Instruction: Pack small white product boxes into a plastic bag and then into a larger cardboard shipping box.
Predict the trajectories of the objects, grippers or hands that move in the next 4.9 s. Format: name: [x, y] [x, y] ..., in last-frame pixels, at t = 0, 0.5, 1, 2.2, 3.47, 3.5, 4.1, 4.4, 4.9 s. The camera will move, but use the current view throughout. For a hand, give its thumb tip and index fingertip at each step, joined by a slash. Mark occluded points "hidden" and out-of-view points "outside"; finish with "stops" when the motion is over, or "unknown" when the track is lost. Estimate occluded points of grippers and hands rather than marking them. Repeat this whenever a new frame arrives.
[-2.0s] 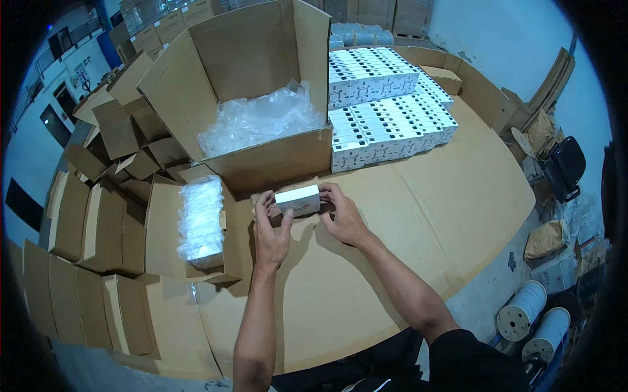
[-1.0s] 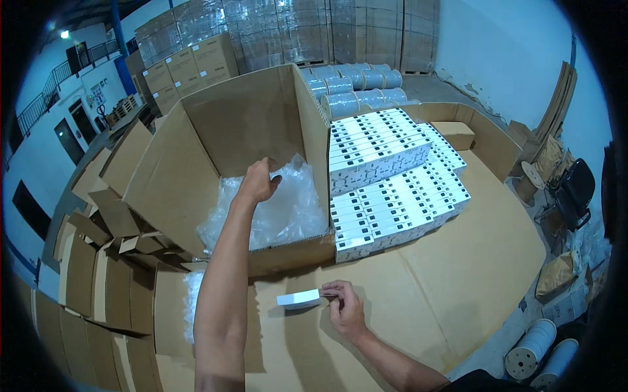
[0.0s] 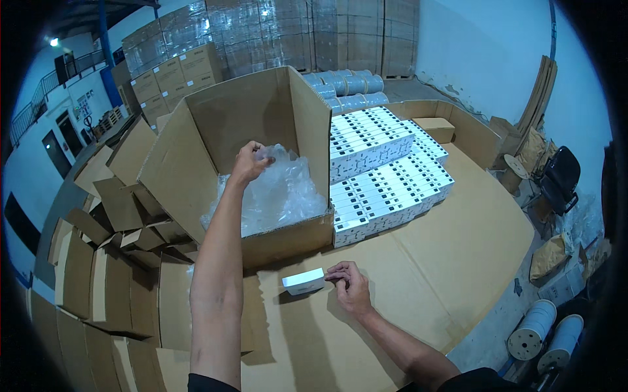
clear plastic bag: [275, 174] [271, 163] [321, 327] [322, 328] [317, 314] [318, 308] [321, 309] [321, 311] [315, 315]
left hand: [272, 158]/[265, 154] [256, 137]/[257, 135] [310, 309]/[298, 300] [301, 311]/[295, 307] [275, 304]/[280, 305] [274, 305]/[281, 305] [305, 311]/[307, 316] [308, 312]/[302, 314] [311, 311]/[298, 317]
right hand: [342, 278]/[336, 269] [343, 274]/[337, 265] [361, 273]/[356, 269] [327, 301]/[325, 288] [331, 309]/[324, 303] [332, 307]/[326, 301] [345, 280]/[340, 281] [328, 295]/[327, 281] [311, 307]/[309, 292]

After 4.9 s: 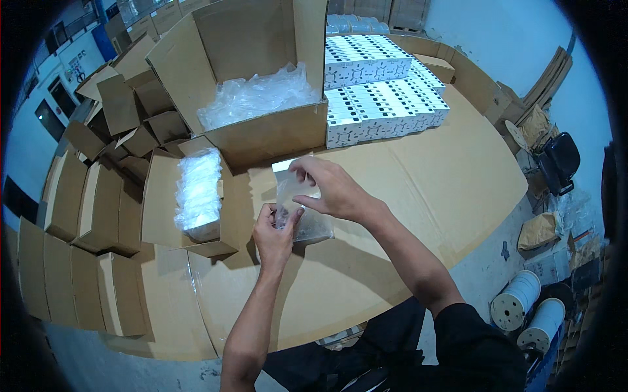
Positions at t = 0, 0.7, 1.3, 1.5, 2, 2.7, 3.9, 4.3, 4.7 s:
small white product box: [287, 171] [287, 171] [287, 171] [287, 171] [287, 171] [292, 172] [296, 150] [289, 165] [289, 179]
clear plastic bag: [303, 211] [303, 218] [303, 215] [299, 215] [293, 204] [284, 201] stops
left hand: [299, 209]/[286, 216] [302, 213]/[286, 211] [315, 227]/[297, 210] [309, 226]/[295, 212] [305, 224]/[288, 209] [299, 222]/[282, 209] [296, 222]/[282, 207] [291, 220]/[273, 206] [292, 219]/[276, 205]
right hand: [299, 198]/[298, 179] [291, 201]/[296, 195] [287, 203]/[285, 198] [280, 201]/[285, 198] [295, 147]/[290, 161] [314, 176]/[302, 161] [319, 158]/[325, 148] [313, 166]/[318, 156] [309, 172]/[312, 162]

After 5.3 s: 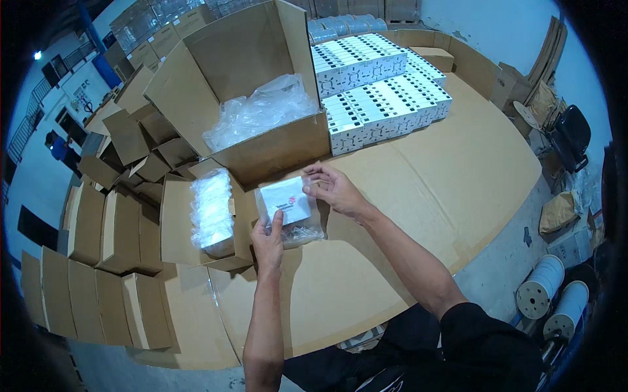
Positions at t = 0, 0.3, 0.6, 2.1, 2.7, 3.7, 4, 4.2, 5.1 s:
small white product box: [286, 201] [289, 203] [295, 216] [296, 214] [295, 215] [296, 213] [296, 214] [298, 215] [213, 238]
clear plastic bag: [290, 212] [291, 212] [291, 212] [291, 213] [291, 214] [294, 213] [294, 215] [295, 216] [208, 239]
left hand: [280, 211]/[281, 207] [283, 210]/[281, 207] [281, 209]/[280, 206] [279, 210]/[274, 214] [280, 210]/[273, 212] [293, 214]/[283, 202] [297, 211]/[289, 202] [301, 212]/[292, 203] [302, 329]/[298, 319]
right hand: [305, 186]/[304, 177] [299, 193]/[297, 194] [305, 186]/[296, 187] [304, 203]/[309, 199] [313, 217]/[301, 206] [311, 208]/[301, 196] [316, 208]/[306, 197] [317, 206]/[307, 196] [237, 238]/[228, 225]

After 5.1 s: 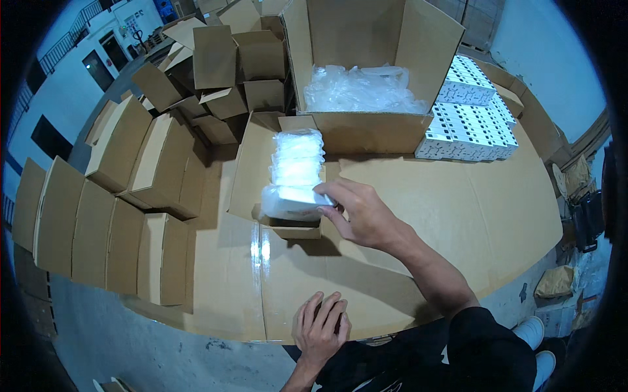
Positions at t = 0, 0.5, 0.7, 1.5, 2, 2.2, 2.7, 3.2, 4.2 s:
small white product box: [302, 202] [294, 223] [289, 225] [294, 222] stops
clear plastic bag: [296, 202] [292, 222] stops
small white product box: hidden hidden hidden hidden [510, 127] [506, 128] [505, 132] [519, 159] [392, 185]
left hand: [341, 316]/[342, 305] [343, 315]/[344, 305] [340, 315]/[341, 305] [380, 246]/[385, 227] [402, 223]/[402, 210] [404, 222]/[405, 209] [401, 223]/[404, 209] [396, 227]/[402, 211] [369, 189]/[367, 181]
right hand: [323, 209]/[318, 192] [310, 224]/[308, 218] [304, 225]/[303, 221] [443, 174]/[439, 162] [516, 130]/[512, 120] [508, 130]/[507, 119] [506, 137]/[506, 128] [523, 165]/[525, 156] [400, 193]/[399, 181]

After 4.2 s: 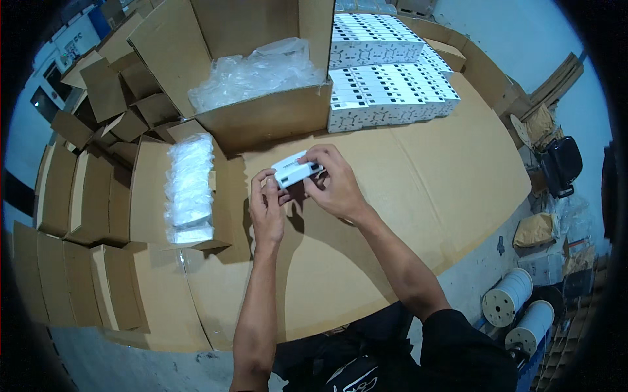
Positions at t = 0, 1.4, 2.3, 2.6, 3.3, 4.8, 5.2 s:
clear plastic bag: hidden hidden [275, 42] [256, 16] [297, 198] [310, 219] [307, 219]
left hand: [276, 179]/[276, 171] [269, 83]/[260, 68] [272, 43]/[270, 38] [253, 24]/[250, 22] [285, 200]/[277, 190] [277, 199]/[284, 211] [266, 198]/[277, 211]
right hand: [311, 177]/[308, 165] [340, 171]/[335, 157] [338, 173]/[333, 165] [336, 168]/[333, 160] [312, 202]/[310, 195] [323, 193]/[321, 194] [328, 189]/[322, 193]

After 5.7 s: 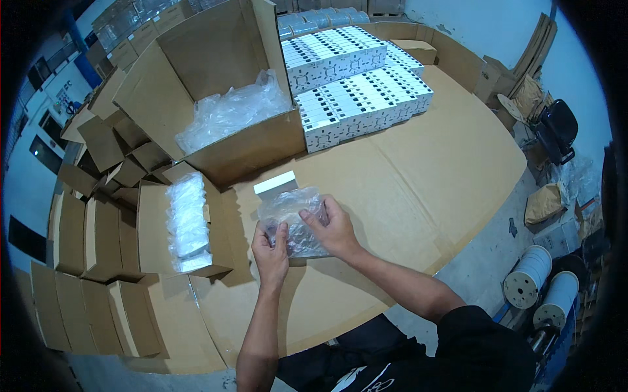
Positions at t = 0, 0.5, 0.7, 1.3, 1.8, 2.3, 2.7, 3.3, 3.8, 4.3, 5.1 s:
clear plastic bag: [293, 222] [291, 221] [291, 225] [286, 232] [280, 230] [289, 228] [287, 228] [283, 230] [284, 229] stops
left hand: [284, 223]/[281, 219] [254, 223]/[264, 235] [252, 220]/[264, 229] [250, 222]/[263, 226] [274, 225]/[268, 222] [297, 238]/[277, 222] [296, 238]/[279, 226] [289, 233]/[276, 226] [291, 234]/[277, 228] [292, 236]/[277, 228] [301, 246]/[278, 224]
right hand: [311, 204]/[311, 211] [318, 195]/[315, 208] [316, 197]/[314, 211] [304, 210]/[308, 216] [301, 216]/[304, 221] [312, 196]/[310, 186] [294, 203]/[294, 194] [305, 213]/[303, 207] [301, 216]/[295, 210] [297, 216]/[293, 209] [292, 226]/[284, 219]

